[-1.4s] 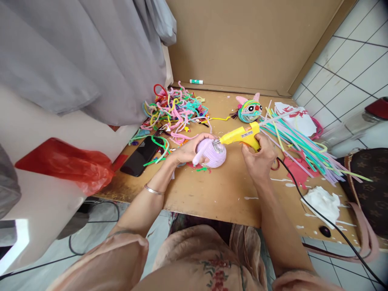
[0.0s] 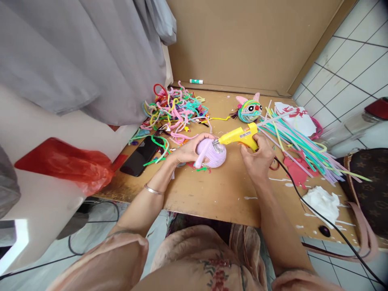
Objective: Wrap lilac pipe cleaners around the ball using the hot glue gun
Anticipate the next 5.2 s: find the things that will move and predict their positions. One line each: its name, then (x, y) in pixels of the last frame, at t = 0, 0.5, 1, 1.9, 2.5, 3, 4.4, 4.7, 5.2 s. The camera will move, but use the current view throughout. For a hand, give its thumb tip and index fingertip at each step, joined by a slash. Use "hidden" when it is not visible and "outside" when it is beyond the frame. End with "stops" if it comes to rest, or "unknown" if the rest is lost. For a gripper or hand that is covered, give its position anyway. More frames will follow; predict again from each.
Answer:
yellow hot glue gun: (241, 136) (246, 133) (260, 143) (264, 145) stops
lilac pipe cleaner: (201, 158) (201, 156) (198, 154) (259, 153) (259, 149) (258, 151) (255, 154) stops
right hand: (244, 145)/(248, 139) (242, 142)/(247, 141) (258, 147)/(266, 145) (225, 142)/(221, 145) (224, 149)/(224, 151) (223, 152)/(224, 155) stops

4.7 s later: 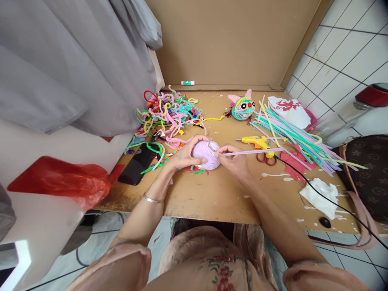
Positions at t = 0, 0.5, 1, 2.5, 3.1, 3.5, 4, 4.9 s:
lilac pipe cleaner: (250, 152) (250, 152) (250, 151) (250, 152) (249, 153) (249, 153) (249, 153) (229, 169)

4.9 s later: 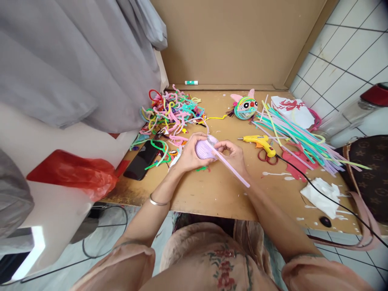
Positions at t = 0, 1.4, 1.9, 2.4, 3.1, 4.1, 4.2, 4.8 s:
yellow hot glue gun: (259, 142) (237, 123) (233, 131) (230, 132) (231, 133) (231, 133) (231, 132) (233, 131)
lilac pipe cleaner: (230, 167) (191, 164) (183, 166) (183, 168) (179, 170) stops
left hand: (214, 160)/(207, 141) (204, 165)/(206, 142) stops
right hand: (214, 152)/(215, 150) (239, 135)/(243, 129) (234, 140)/(239, 135) (232, 141)/(235, 136) (231, 142)/(233, 135) (232, 141)/(233, 138) stops

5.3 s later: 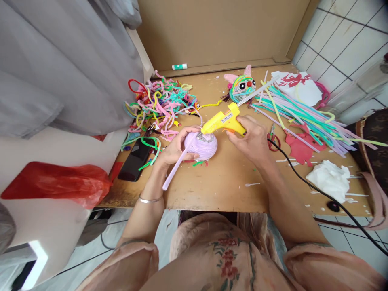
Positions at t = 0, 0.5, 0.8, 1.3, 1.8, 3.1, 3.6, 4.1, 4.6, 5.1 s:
yellow hot glue gun: (225, 120) (251, 119) (251, 125) (255, 127) stops
lilac pipe cleaner: (175, 168) (182, 164) (192, 162) (226, 154) (240, 126) (240, 127) (240, 128) (241, 128) (242, 141) (238, 156)
left hand: (199, 159)/(198, 133) (201, 161)/(202, 133) (202, 160)/(203, 133) (203, 159)/(205, 133) (203, 159)/(206, 134) (200, 141)/(206, 134) (202, 136)/(206, 134) (203, 140)/(206, 135) stops
right hand: (228, 132)/(231, 127) (250, 127)/(258, 125) (249, 127)/(260, 122) (206, 145)/(199, 147) (211, 135)/(217, 135) (211, 138)/(215, 140) (212, 139)/(215, 141) (212, 140)/(214, 142) (213, 145)/(214, 149) (219, 130)/(210, 133)

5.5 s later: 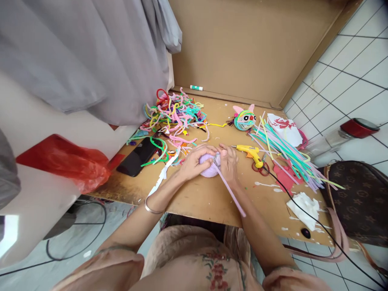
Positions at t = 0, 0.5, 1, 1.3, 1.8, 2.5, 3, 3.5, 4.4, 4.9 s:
lilac pipe cleaner: (230, 192) (224, 183) (221, 180) (237, 179) (235, 177) (243, 157) (243, 157) (242, 164) (241, 169) (241, 170)
left hand: (213, 160)/(216, 158) (215, 177)/(218, 173) (214, 176)/(218, 173) (211, 155)/(215, 153) stops
right hand: (224, 150)/(213, 149) (230, 169)/(215, 157) (224, 161)/(209, 154) (223, 147)/(213, 143) (220, 156)/(217, 150) (218, 152)/(219, 158) (216, 153)/(218, 158) (216, 154)/(218, 159) (214, 156)/(216, 156) (214, 156)/(216, 157)

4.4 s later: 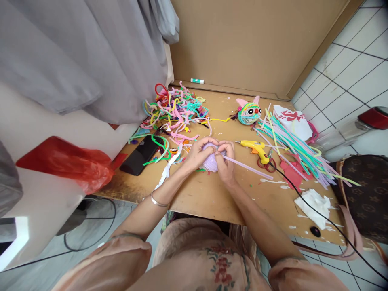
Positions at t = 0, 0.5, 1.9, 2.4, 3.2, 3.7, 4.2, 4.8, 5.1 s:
lilac pipe cleaner: (246, 167) (246, 167) (244, 170) (244, 172) stops

